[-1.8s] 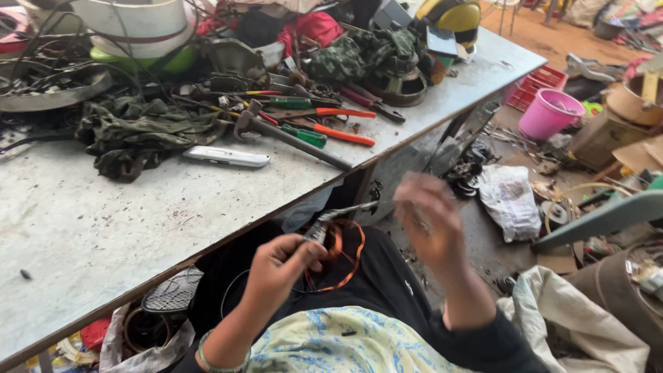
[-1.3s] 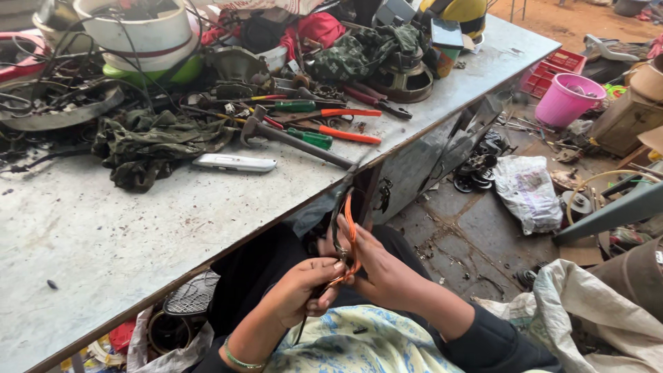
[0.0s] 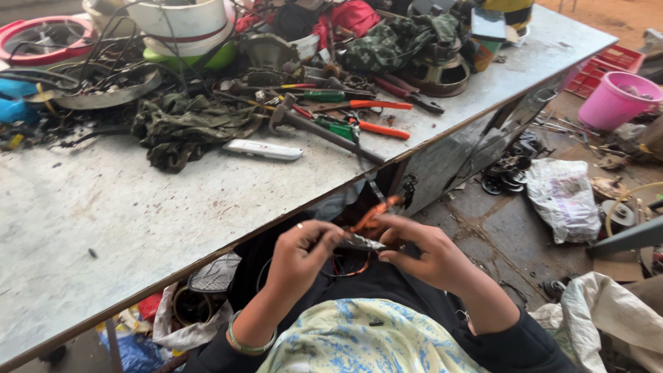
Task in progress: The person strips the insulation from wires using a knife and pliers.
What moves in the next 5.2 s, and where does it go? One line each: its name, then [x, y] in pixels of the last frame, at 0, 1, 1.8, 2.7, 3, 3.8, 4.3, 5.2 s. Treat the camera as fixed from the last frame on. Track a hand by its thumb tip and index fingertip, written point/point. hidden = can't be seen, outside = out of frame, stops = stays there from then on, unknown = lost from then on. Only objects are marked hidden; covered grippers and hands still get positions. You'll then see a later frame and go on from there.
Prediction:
copper cable with peeling black and silver wrapping: [357, 236] [380, 257] [345, 233] [365, 238] [358, 234] [384, 262] [355, 235] [348, 235]
left hand: [336, 236]/[339, 234] [371, 288]/[371, 274] [332, 229]/[334, 216] [349, 245]/[347, 228] [343, 234]/[339, 224] [369, 293]/[372, 279] [338, 237]/[338, 229] [334, 229]/[331, 230]
right hand: [384, 262]/[381, 218] [531, 177]/[532, 166] [363, 259]/[367, 218] [355, 283]/[364, 264] [355, 286]/[363, 281] [412, 227]/[410, 216] [370, 282]/[367, 227] [346, 285]/[346, 275]

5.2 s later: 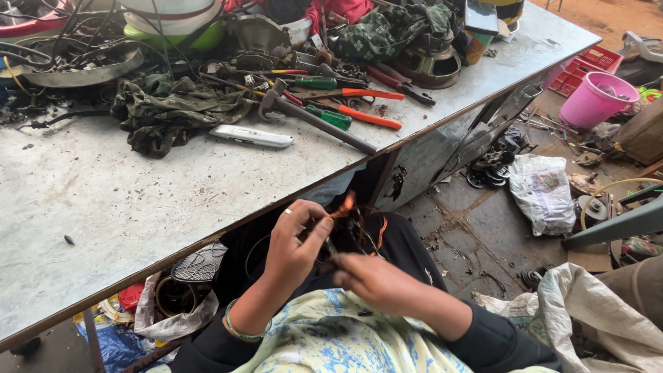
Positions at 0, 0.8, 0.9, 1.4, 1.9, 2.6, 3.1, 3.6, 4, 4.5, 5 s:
copper cable with peeling black and silver wrapping: [342, 228] [379, 262] [376, 249] [352, 211] [354, 250] [330, 228] [320, 241] [325, 236] [339, 228] [332, 241] [357, 244]
left hand: [328, 221]/[324, 222] [369, 288]/[370, 280] [367, 273]/[370, 271] [331, 223]/[342, 220] [350, 251]/[354, 274] [278, 200]/[289, 203] [275, 204]/[288, 205] [290, 209]/[295, 191] [289, 215]/[294, 187] [279, 206]/[294, 186] [340, 272]/[347, 226]
right hand: [340, 278]/[340, 268] [474, 206]/[482, 190] [447, 192]/[453, 171] [362, 255]/[372, 195] [364, 259]/[352, 242] [355, 268]/[351, 251] [392, 250]/[384, 207] [343, 290]/[329, 241] [395, 226]/[384, 212] [424, 318]/[398, 268] [522, 253]/[515, 233]

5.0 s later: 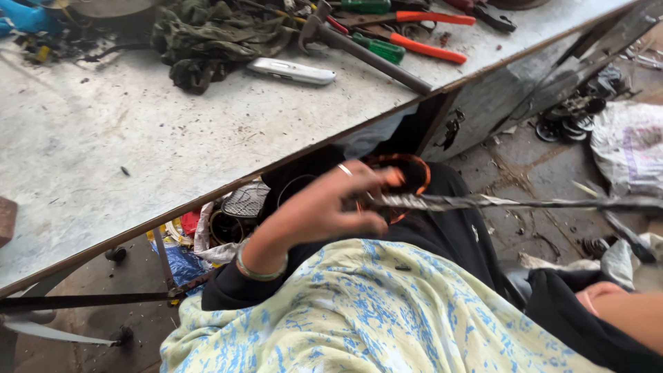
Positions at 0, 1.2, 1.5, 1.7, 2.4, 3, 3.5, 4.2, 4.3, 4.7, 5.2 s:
copper cable with peeling black and silver wrapping: [399, 197] [392, 189] [397, 182] [386, 184] [374, 171] [361, 168] [358, 171] [385, 192] [389, 197] [399, 192] [415, 198]
left hand: [377, 225]/[390, 177] [389, 183]/[416, 193] [389, 182]/[397, 178] [378, 172]/[390, 167] [298, 155]/[308, 140] [229, 142]/[223, 105] [220, 135]/[196, 90] [355, 162]/[368, 147] [362, 164]/[375, 155] [387, 198]/[386, 244] [402, 217]/[420, 175]
right hand: [600, 230]/[596, 205] [397, 226]/[404, 163] [412, 195]/[413, 169] [403, 205]/[397, 197] [434, 184]/[425, 176] [502, 196]/[483, 191] [581, 187]/[565, 191] [422, 215]/[408, 197] [434, 213]/[422, 200] [448, 184]/[443, 180] [435, 192]/[431, 183]

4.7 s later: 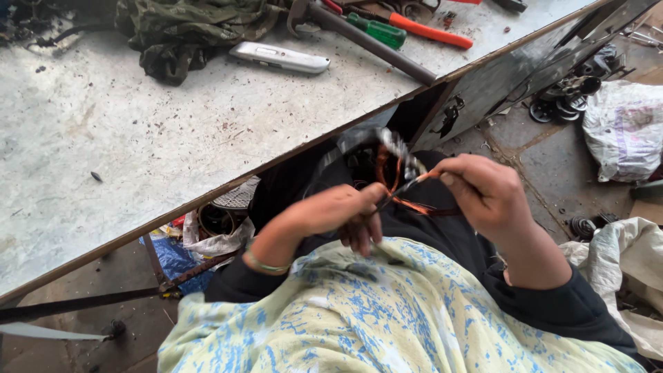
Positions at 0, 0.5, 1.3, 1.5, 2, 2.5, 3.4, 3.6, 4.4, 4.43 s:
copper cable with peeling black and silver wrapping: [392, 184] [409, 192] [399, 201] [393, 214] [394, 210] [406, 182] [386, 204] [384, 197] [418, 210] [423, 210]
left hand: [379, 190]/[378, 238] [396, 213]/[415, 169] [388, 204]/[406, 197] [391, 216]/[393, 205] [399, 219]/[381, 203] [377, 195]/[393, 152] [344, 169]/[351, 151] [349, 178]/[360, 129] [419, 256]/[452, 211] [423, 258]/[456, 215]
right hand: [444, 176]/[439, 171] [430, 184]/[426, 174] [414, 195]/[408, 193] [411, 202]/[405, 197] [422, 194]/[414, 178] [471, 152]/[467, 145] [449, 205]/[434, 208] [446, 184]/[426, 186] [438, 181]/[428, 175] [438, 181]/[427, 175]

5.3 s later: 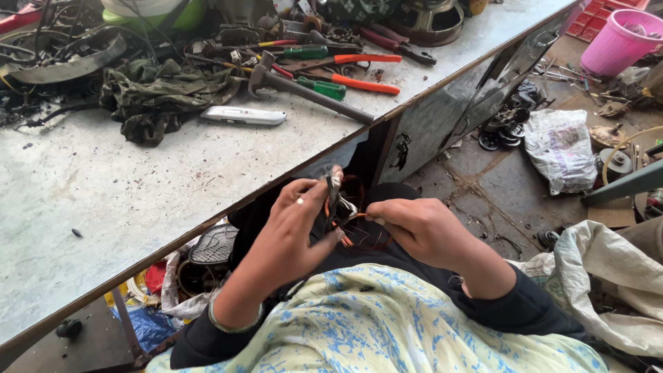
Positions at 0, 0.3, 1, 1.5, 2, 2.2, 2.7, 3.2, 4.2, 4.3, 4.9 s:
copper cable with peeling black and silver wrapping: [345, 210] [343, 235] [339, 231] [339, 238] [355, 220] [361, 221] [358, 232] [354, 223] [334, 215] [335, 217] [363, 209]
left hand: [343, 242]/[331, 186] [335, 256]/[338, 228] [278, 220]/[278, 209] [309, 222]/[314, 205] [357, 252]/[355, 193] [345, 234]/[354, 193] [342, 229]/[348, 213] [359, 226]/[361, 222] [291, 202]/[295, 194] [299, 206]/[303, 198] [348, 237]/[361, 215]
right hand: [385, 225]/[369, 212] [387, 241]/[370, 230] [400, 225]/[388, 228] [387, 223]/[376, 228] [372, 206]/[365, 205] [374, 203]/[365, 204] [374, 210]/[367, 213] [370, 229]/[350, 230] [375, 230]/[367, 229] [378, 226]/[369, 228] [384, 188]/[374, 195]

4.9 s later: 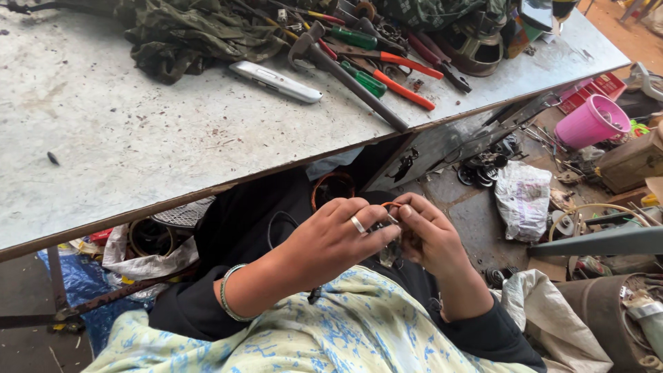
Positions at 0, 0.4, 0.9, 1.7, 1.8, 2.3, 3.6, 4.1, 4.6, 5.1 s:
copper cable with peeling black and silver wrapping: [388, 223] [380, 231] [383, 249] [364, 237] [368, 230] [351, 225] [394, 180] [391, 176] [391, 198] [357, 186]
left hand: [371, 249]/[397, 231] [365, 247]/[381, 240] [359, 291]/[357, 275] [355, 267]/[377, 254] [347, 284]/[380, 236] [279, 252]/[287, 239] [388, 203]/[401, 190] [375, 191]/[377, 175] [372, 206]/[375, 197] [313, 161]/[321, 139]
right hand: [408, 207]/[395, 210] [394, 222]/[382, 223] [401, 228]/[388, 224] [402, 234]/[386, 230] [406, 229]/[392, 222] [408, 219]/[399, 209] [419, 185]/[420, 166] [378, 213]/[376, 192] [379, 214]/[385, 182] [416, 255]/[406, 239]

